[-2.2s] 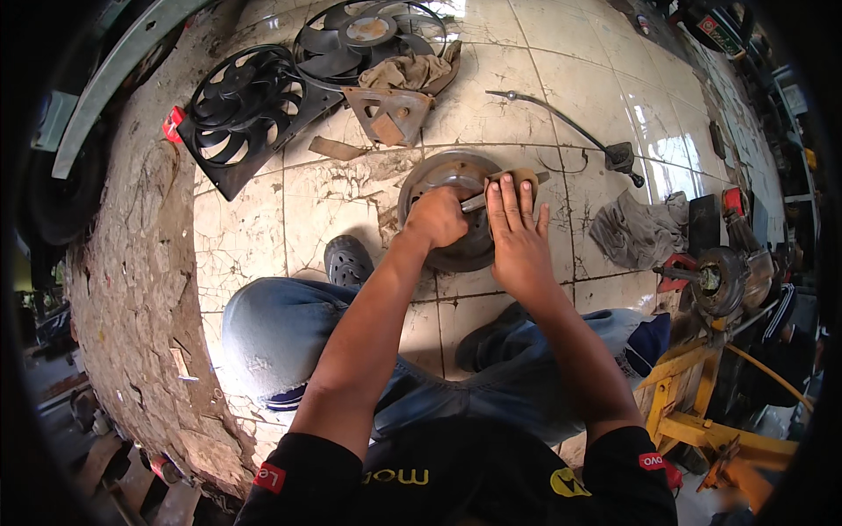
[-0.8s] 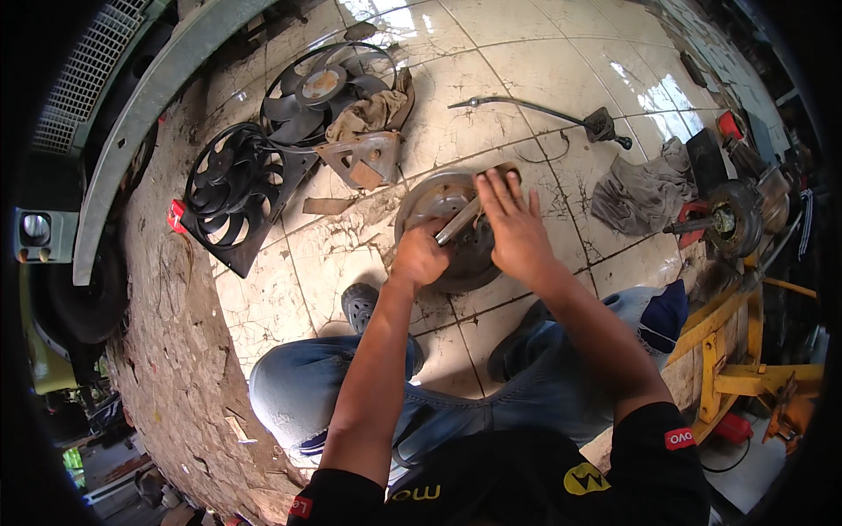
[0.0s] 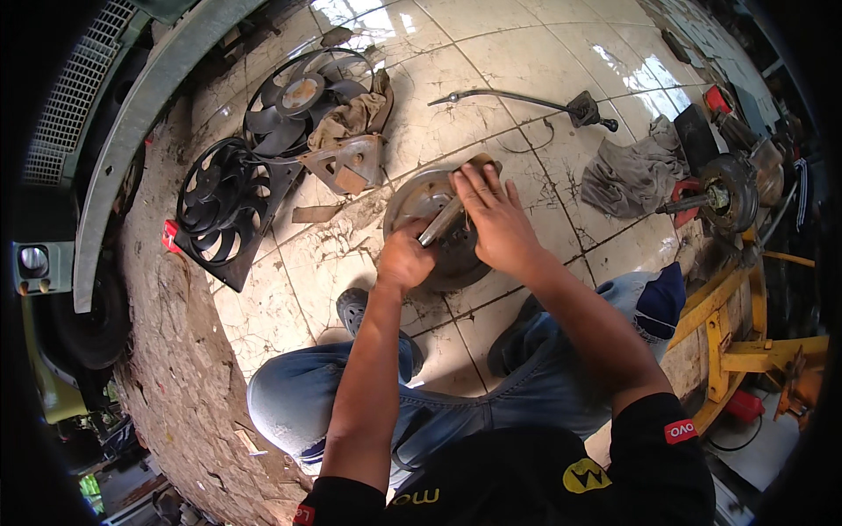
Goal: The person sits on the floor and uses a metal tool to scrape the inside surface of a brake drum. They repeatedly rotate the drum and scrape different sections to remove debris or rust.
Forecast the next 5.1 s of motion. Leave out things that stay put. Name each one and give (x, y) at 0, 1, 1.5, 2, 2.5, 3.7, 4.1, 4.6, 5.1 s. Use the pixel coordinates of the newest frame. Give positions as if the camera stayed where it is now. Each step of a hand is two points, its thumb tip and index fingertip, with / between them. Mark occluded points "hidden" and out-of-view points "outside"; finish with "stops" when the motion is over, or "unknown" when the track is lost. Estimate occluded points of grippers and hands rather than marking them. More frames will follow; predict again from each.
brown sandpaper piece: (479, 168) (467, 172) (473, 174) (479, 169) (455, 192) (459, 187) (463, 182) (480, 166) (475, 173)
right hand: (479, 223)/(454, 179) (478, 227)/(447, 189) (480, 233)/(449, 188) (485, 225)/(456, 177) (480, 225)/(448, 180) (473, 234)/(437, 200) (478, 232)/(436, 198) (484, 218)/(462, 167) (481, 224)/(452, 181)

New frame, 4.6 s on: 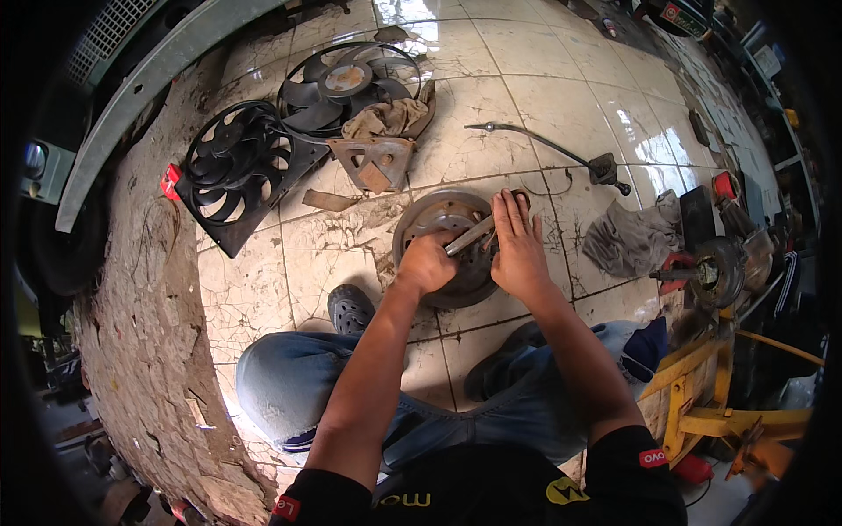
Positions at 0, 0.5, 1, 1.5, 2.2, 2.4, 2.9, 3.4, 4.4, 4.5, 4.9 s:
curved metal brake shoe: (475, 233) (469, 236) (470, 235) (472, 237) (459, 246) (456, 245) (449, 245) (453, 243) (470, 238) (470, 240) (480, 236)
brown sandpaper piece: (514, 201) (508, 206) (510, 207) (505, 203) (494, 212) (490, 207) (486, 224) (492, 209) (516, 209) (517, 212) (532, 213)
right hand: (504, 248)/(499, 197) (500, 254)/(487, 207) (502, 260)/(485, 212) (500, 254)/(480, 209) (488, 264)/(466, 223) (482, 258)/(462, 217) (482, 274)/(458, 234) (492, 254)/(472, 216) (503, 245)/(498, 206) (497, 253)/(492, 212) (505, 253)/(509, 203)

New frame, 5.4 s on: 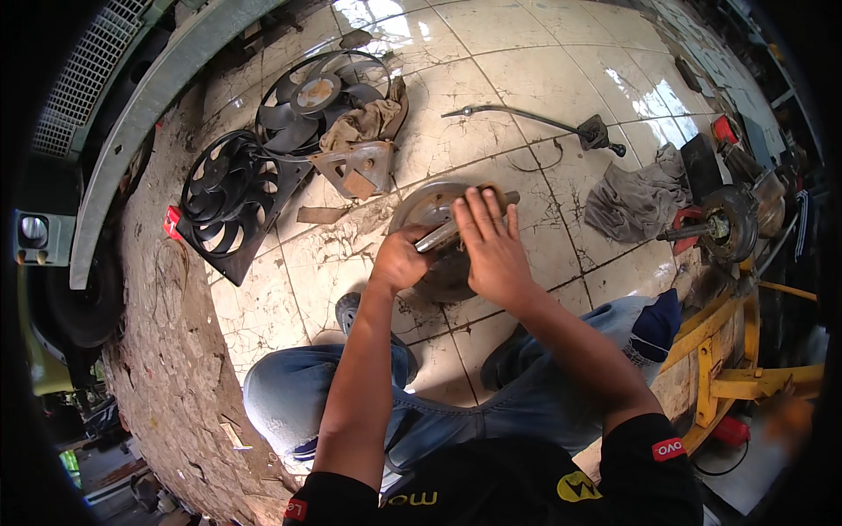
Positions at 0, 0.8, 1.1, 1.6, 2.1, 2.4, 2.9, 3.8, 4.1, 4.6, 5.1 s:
curved metal brake shoe: (447, 230) (443, 236) (468, 224) (467, 225) (457, 227) (469, 223) (457, 225) (453, 231) (465, 226) (456, 228) (446, 237)
brown sandpaper piece: (487, 197) (475, 203) (502, 199) (492, 207) (484, 195) (509, 199) (495, 188) (479, 194) (502, 186) (484, 190) (474, 201)
right hand: (478, 249)/(458, 203) (479, 257)/(443, 218) (503, 235)/(491, 183) (499, 242)/(481, 189) (489, 247)/(465, 197) (503, 234)/(497, 181) (491, 240)/(480, 188) (488, 245)/(459, 204) (502, 240)/(483, 191) (490, 244)/(465, 198) (480, 249)/(451, 208)

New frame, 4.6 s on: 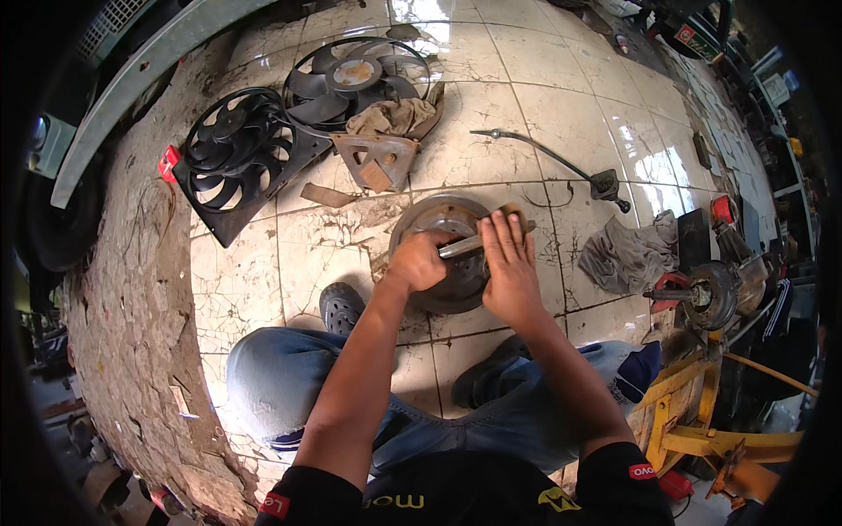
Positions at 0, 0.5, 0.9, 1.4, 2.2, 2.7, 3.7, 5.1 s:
curved metal brake shoe: (471, 243) (458, 249) (459, 250) (451, 248) (469, 243) stops
right hand: (500, 266)/(492, 217) (491, 269)/(477, 223) (490, 268)/(478, 225) (489, 267)/(477, 225) (499, 263)/(497, 212) (495, 278)/(479, 231) (492, 286)/(479, 236) (495, 270)/(478, 224)

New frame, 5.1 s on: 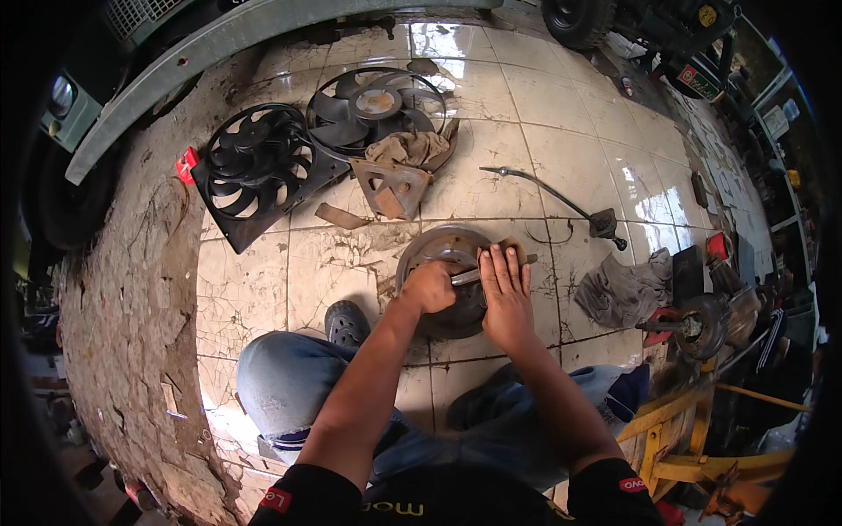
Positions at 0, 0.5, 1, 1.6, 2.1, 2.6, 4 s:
brown sandpaper piece: (509, 250) (505, 255) (523, 252) (515, 250) (527, 248) (526, 254) (506, 253)
right hand: (497, 297)/(485, 253) (488, 299)/(483, 255) (499, 279)/(499, 244) (495, 289)/(491, 252) (505, 287)/(508, 241) (511, 286)/(523, 242) (503, 300)/(491, 255)

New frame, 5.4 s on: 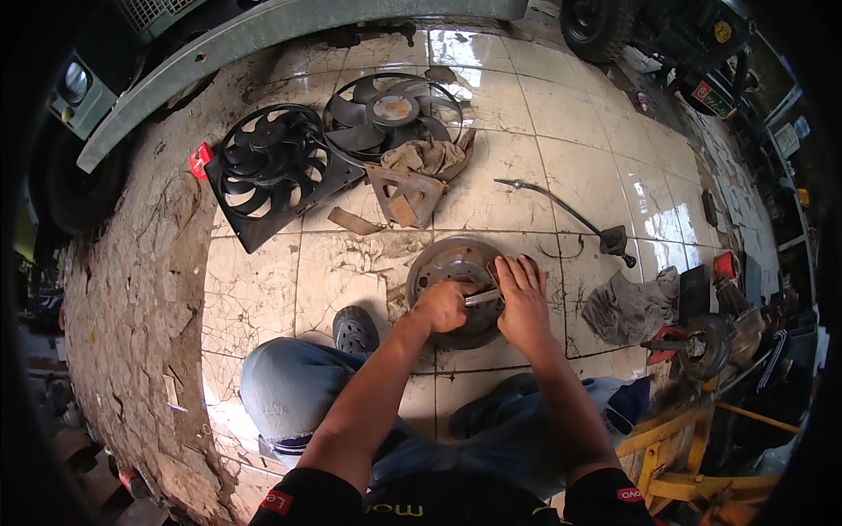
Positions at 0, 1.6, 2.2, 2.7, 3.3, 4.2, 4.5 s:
brown sandpaper piece: (503, 268) (525, 272) (521, 273) (520, 274) (515, 265) (518, 265) (524, 275)
right hand: (510, 307)/(499, 261) (511, 313)/(519, 260) (504, 322)/(508, 265) (506, 319)/(510, 262) (506, 307)/(511, 253) (501, 310)/(508, 257) (511, 308)/(505, 267)

